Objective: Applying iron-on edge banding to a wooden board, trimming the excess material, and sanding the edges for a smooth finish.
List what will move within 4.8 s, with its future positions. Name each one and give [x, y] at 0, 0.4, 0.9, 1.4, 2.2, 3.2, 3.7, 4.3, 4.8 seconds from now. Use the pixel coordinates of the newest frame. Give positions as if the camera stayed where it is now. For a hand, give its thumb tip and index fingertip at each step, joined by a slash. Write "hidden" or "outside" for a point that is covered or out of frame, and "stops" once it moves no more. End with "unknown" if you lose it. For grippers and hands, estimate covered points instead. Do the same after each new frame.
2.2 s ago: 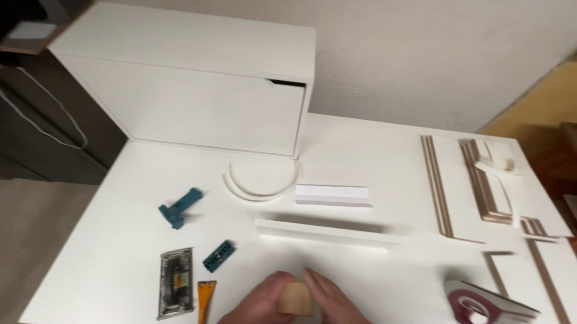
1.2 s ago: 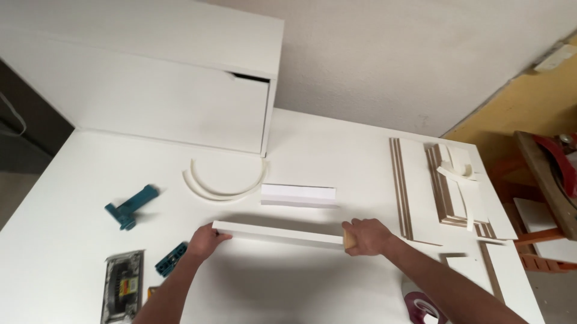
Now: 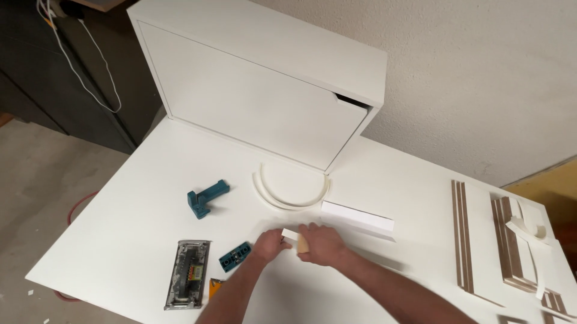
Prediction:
small wooden block: [303, 244] [376, 269] [433, 281] [318, 245] [437, 300] [123, 258] stops
white edge-banded board: [347, 259] [344, 256] [354, 253] [306, 241] [350, 257] [353, 259] [353, 259] [353, 259] [371, 267]
teal end cutter with handle: [206, 198] [206, 198] [206, 198] [206, 198] [206, 198] [206, 198] [206, 198] [256, 163] [426, 250]
left hand: [291, 243]/[284, 240] [294, 244]/[281, 240] [294, 244]/[279, 243] [295, 245]/[281, 241] [291, 246]/[277, 244] [122, 257]/[106, 267] [228, 186]/[229, 196] [264, 177]/[251, 177] [422, 260]/[403, 247]
right hand: [300, 254]/[302, 231] [377, 281]/[377, 255] [439, 302]/[437, 275] [319, 257]/[320, 233] [437, 314]/[436, 286] unknown

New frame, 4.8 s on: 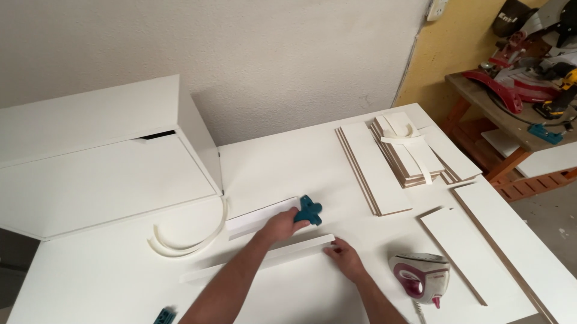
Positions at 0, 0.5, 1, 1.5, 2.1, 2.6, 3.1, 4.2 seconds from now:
white edge-banded board: [270, 257] [247, 263] [252, 264] stops
teal end cutter with handle: [307, 212] [331, 232] [329, 242] [329, 236] [338, 236] [341, 266] [244, 308] [185, 280]
left hand: [308, 222]/[295, 220] [328, 238]/[316, 238] [322, 250]/[312, 241] [323, 248]/[315, 239] [332, 244]/[327, 230] [333, 268]/[332, 247] [258, 304]/[252, 297] [169, 279]/[180, 283]
right hand: [325, 249]/[331, 240] [328, 246]/[328, 248] [345, 230]/[333, 239] [346, 223]/[333, 242] [352, 228]/[346, 237] [339, 296]/[342, 299] outside/[277, 295] [201, 290]/[209, 272]

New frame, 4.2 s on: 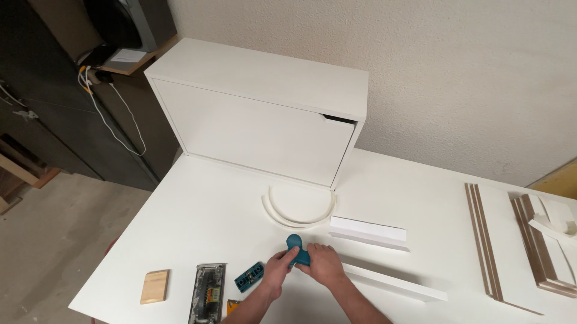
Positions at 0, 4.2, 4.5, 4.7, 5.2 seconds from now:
white edge-banded board: [371, 280] outside outside outside outside
teal end cutter with handle: [297, 252] [206, 224] stops
right hand: [298, 267]/[310, 255] outside outside outside outside

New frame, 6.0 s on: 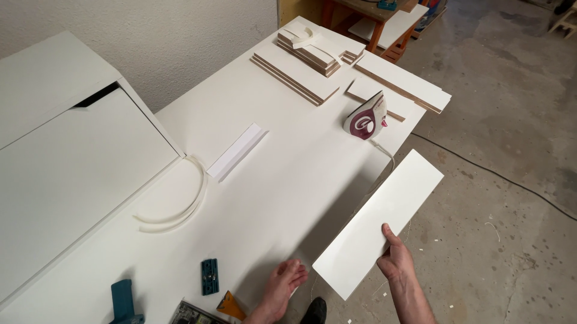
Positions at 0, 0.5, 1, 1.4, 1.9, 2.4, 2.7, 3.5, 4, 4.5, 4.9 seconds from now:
white edge-banded board: [379, 224] [364, 230] [349, 224] [342, 216] [337, 217] [337, 218] [342, 220] [342, 219] [343, 218] stops
small teal edge trimmer: [210, 276] [210, 276] [210, 276] [212, 272] [314, 279] [316, 322] [286, 296] [321, 310] [318, 286] [334, 258] [366, 211]
left hand: [300, 265]/[301, 263] [293, 302]/[288, 310] outside [222, 274]/[198, 270] [306, 275]/[310, 275] [328, 232]/[333, 216] [336, 235]/[338, 213] [342, 228]/[337, 205] stops
right hand: [384, 225]/[384, 225] [370, 225]/[369, 225] [350, 223]/[352, 224] [343, 216]/[345, 232] [318, 275]/[315, 265] [315, 316]/[318, 308] [286, 307]/[284, 294] [329, 295]/[326, 294] [329, 275]/[324, 278] [344, 246]/[340, 250] [374, 201]/[369, 207]

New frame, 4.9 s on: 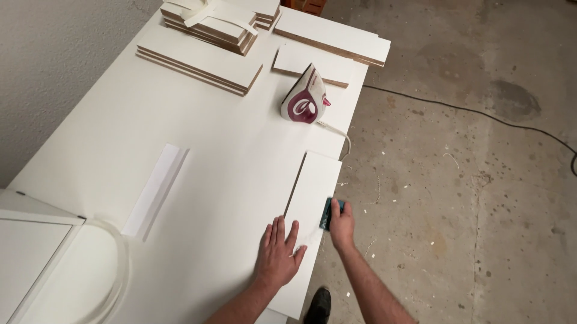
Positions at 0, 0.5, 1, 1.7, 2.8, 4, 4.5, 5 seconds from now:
white edge-banded board: [304, 230] [308, 218] [307, 222] [305, 231] [306, 232] [304, 215] [311, 225] [310, 228]
small teal edge trimmer: [330, 214] [357, 144] [383, 202] [402, 217] [410, 203] [220, 224] stops
left hand: [305, 246]/[295, 220] [307, 244]/[296, 218] [306, 245]/[297, 220] [305, 246]/[296, 222] [306, 245]/[297, 221] [300, 248]/[284, 217] [303, 244]/[289, 218] [300, 240]/[290, 218]
right hand: [335, 200]/[333, 206] [366, 133]/[363, 143] [378, 201]/[385, 193] [412, 197]/[404, 206] [431, 181]/[410, 190] [258, 249]/[258, 246] unknown

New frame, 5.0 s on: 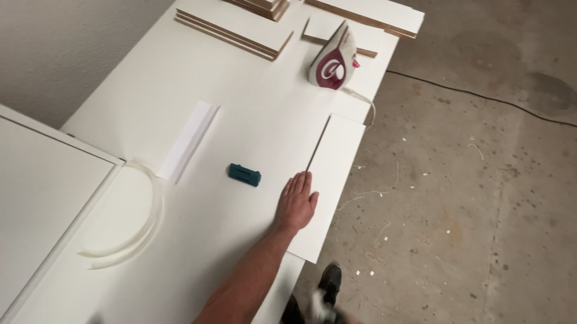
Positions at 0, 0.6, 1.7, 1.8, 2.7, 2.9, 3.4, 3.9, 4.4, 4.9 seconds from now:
black and grey hand sander: [323, 310] [329, 229] [323, 258] [333, 225] [357, 147] [345, 180] [353, 170] [353, 157] [306, 275] [242, 276]
left hand: [319, 194]/[310, 174] [313, 193]/[309, 175] [315, 192]/[309, 174] [314, 193]/[308, 175] [315, 193]/[309, 175] [314, 192]/[309, 174] [316, 190]/[310, 172] [315, 191]/[309, 173] [309, 188]/[307, 172] [306, 188]/[304, 173]
right hand: [354, 306]/[357, 299] [339, 223]/[339, 223] [329, 256]/[335, 247] [338, 218]/[340, 214] [363, 144]/[362, 148] [353, 175]/[354, 173] [362, 157]/[361, 161] [359, 149]/[361, 155] [307, 282]/[309, 276] [287, 277]/[244, 260]

